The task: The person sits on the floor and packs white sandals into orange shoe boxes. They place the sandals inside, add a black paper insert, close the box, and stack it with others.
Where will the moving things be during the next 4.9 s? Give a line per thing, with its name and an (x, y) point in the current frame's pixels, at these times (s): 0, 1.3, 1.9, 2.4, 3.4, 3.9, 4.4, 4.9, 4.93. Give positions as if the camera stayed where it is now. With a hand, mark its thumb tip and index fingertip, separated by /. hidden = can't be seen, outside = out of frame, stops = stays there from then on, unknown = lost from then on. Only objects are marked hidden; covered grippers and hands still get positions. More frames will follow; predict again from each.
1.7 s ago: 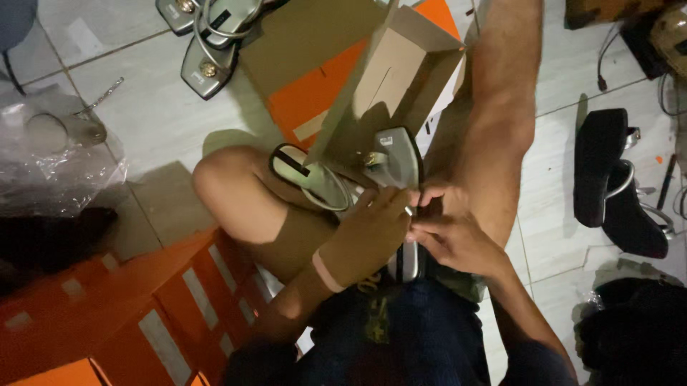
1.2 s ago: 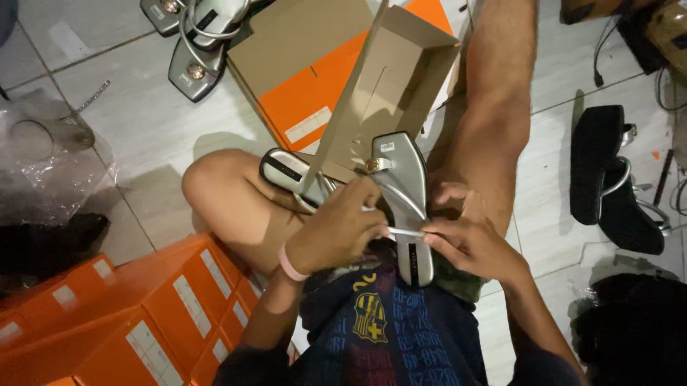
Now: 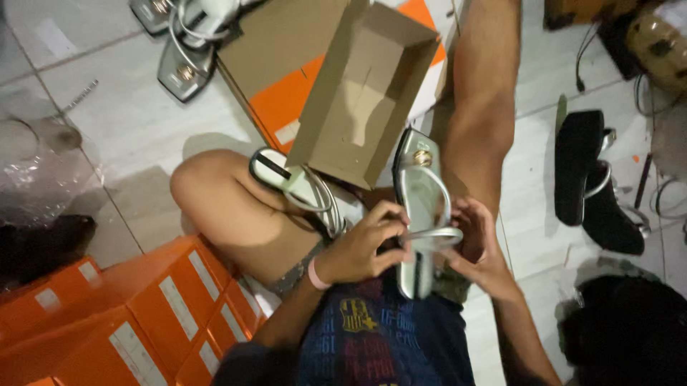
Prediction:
silver strappy sandal with gold ornament: (419, 211) (383, 96) (349, 93) (336, 110) (340, 103) (347, 101) (346, 107) stops
silver strappy sandal with gold ornament: (307, 192) (306, 196) (309, 218) (311, 217) (329, 222) stops
open cardboard shoe box: (367, 96) (367, 96) (367, 96) (313, 99) (322, 98) stops
left hand: (409, 263)/(405, 244) (330, 228)/(320, 214) (326, 230)/(321, 223) (332, 228)/(326, 220) (351, 243)/(343, 233) (344, 234)/(341, 223) stops
right hand: (451, 257)/(457, 212) (409, 75)/(425, 24) (365, 53)/(363, 10) (366, 80)/(353, 59) (330, 151)/(340, 144) (350, 143)/(357, 137) (346, 138)/(355, 134) (360, 154)/(346, 126) (360, 153)/(345, 125)

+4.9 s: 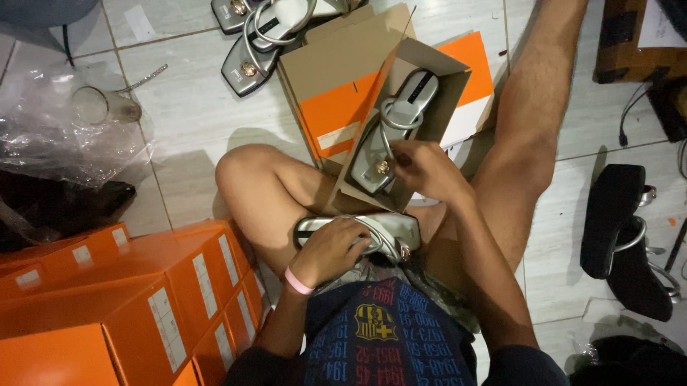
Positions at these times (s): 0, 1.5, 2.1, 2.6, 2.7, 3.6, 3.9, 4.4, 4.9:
left hand: (368, 242)/(366, 235) (389, 163)/(388, 160) (389, 164)/(383, 162) (392, 163)/(390, 161) (390, 162)/(388, 161) (390, 164)/(384, 162) (381, 163)/(375, 157) (356, 222)/(351, 208) (364, 230)/(374, 220)
right hand: (397, 172)/(388, 143) (395, 171)/(396, 126) (398, 172)/(395, 129) (398, 170)/(396, 131) (397, 171)/(395, 132) (397, 174)/(393, 134) (402, 172)/(398, 132) (398, 168)/(398, 133) (435, 165)/(438, 150)

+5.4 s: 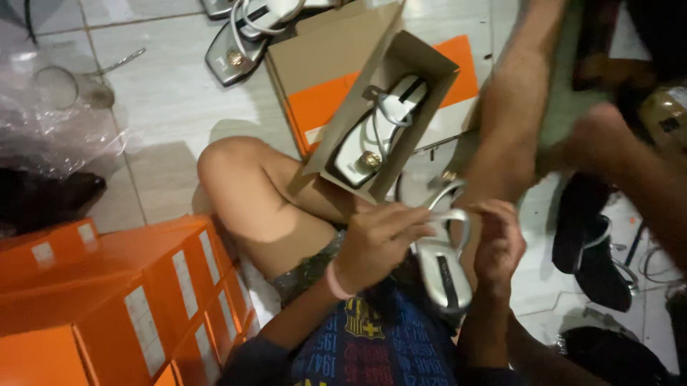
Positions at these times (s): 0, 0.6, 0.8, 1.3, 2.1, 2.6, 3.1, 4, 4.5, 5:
silver strappy sandal with gold ornament: (433, 234) (413, 202) (412, 206) (406, 218) (422, 212) (407, 221) (401, 225) (406, 207) (402, 214) (435, 231)
left hand: (425, 234)/(426, 228) (408, 213)/(411, 209) (407, 225)/(411, 223) (402, 219)/(402, 209) (388, 204)/(397, 200) (410, 241)/(406, 239) (400, 243)/(393, 236) (394, 248)/(383, 242) (425, 257)/(421, 235) (431, 263)/(426, 244)
right hand: (498, 231)/(481, 210) (436, 221)/(427, 206) (432, 224)/(429, 212) (431, 221)/(423, 212) (422, 227)/(416, 216) (427, 254)/(426, 242) (409, 243)/(410, 240) (435, 270)/(435, 271) (427, 258)/(427, 259) (443, 258)/(442, 268)

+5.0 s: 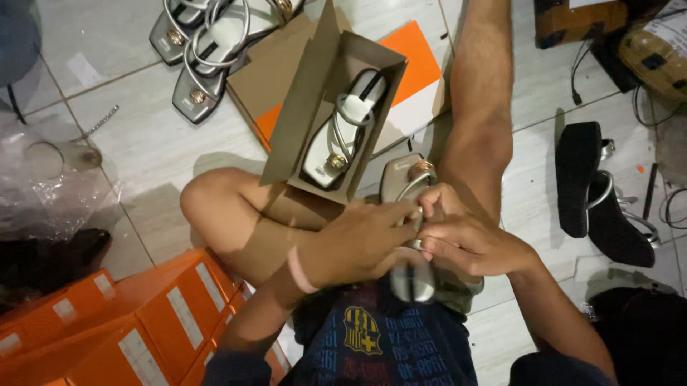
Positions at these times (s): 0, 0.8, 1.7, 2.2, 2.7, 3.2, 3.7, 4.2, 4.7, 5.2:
silver strappy sandal with gold ornament: (409, 222) (424, 226) (420, 227) (420, 238) (387, 210) (393, 207) (388, 221) (378, 216) (389, 225) (388, 227)
left hand: (414, 254)/(406, 236) (421, 271)/(415, 246) (392, 246)/(392, 244) (404, 258)/(400, 249) (421, 261)/(418, 243) (401, 243)/(391, 238) (403, 247)/(396, 242) (379, 248)/(376, 240) (387, 255)/(378, 251) (402, 266)/(397, 263)
right hand: (427, 247)/(431, 256) (437, 256)/(438, 260) (434, 255)/(431, 254) (445, 267)/(446, 269) (424, 268)/(421, 262) (438, 262)/(437, 253) (407, 269)/(403, 254) (424, 261)/(426, 268) (416, 264)/(417, 261) (403, 266)/(403, 265)

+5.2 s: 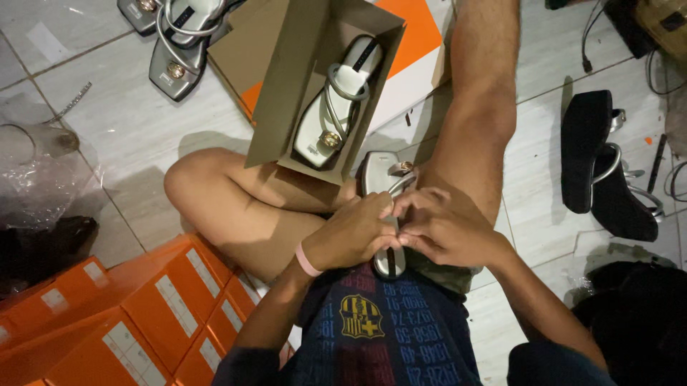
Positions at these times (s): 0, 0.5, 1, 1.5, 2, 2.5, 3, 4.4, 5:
silver strappy sandal with gold ornament: (385, 207) (373, 203) (371, 210) (386, 208) (393, 198) (394, 207) (380, 202) (373, 192) (382, 206)
left hand: (400, 247)/(395, 244) (384, 237)/(379, 233) (363, 229)/(363, 227) (389, 243)/(382, 238) (408, 242)/(394, 226) (382, 233)/(373, 231) (380, 232)/(375, 233) (385, 226)/(382, 221) (365, 226)/(360, 226)
right hand: (401, 248)/(401, 246) (417, 244)/(413, 238) (416, 247)/(416, 246) (404, 245)/(405, 240) (407, 237)/(407, 230) (422, 239)/(420, 234) (402, 242)/(402, 239) (394, 240)/(388, 223) (409, 238)/(408, 230)

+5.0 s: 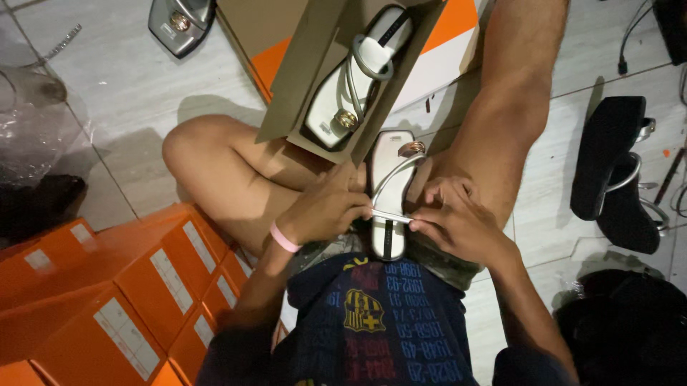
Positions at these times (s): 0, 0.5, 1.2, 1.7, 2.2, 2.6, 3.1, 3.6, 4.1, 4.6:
silver strappy sandal with gold ornament: (391, 194) (392, 190) (391, 189) (390, 189) (395, 194) (407, 183) (426, 168) (375, 49) (366, 37) (374, 75)
open cardboard shoe box: (355, 69) (355, 69) (355, 69) (355, 69) (355, 69) (355, 69) (355, 69) (355, 69) (351, 49) (371, 63)
left hand: (372, 214)/(367, 213) (388, 213)/(387, 201) (386, 198)/(384, 188) (387, 196)/(390, 185) (398, 227)/(392, 204) (390, 216)/(396, 192) (384, 221)/(394, 181) (348, 128)/(332, 99) (359, 109)/(341, 89) (310, 130)/(297, 96)
right hand: (415, 230)/(414, 221) (410, 217)/(415, 201) (402, 196)/(404, 187) (404, 197)/(405, 189) (492, 148)/(474, 138) (478, 129)/(465, 110) (485, 127)/(495, 83) (439, 5)/outside (424, 9)/outside (465, 55)/(466, 25)

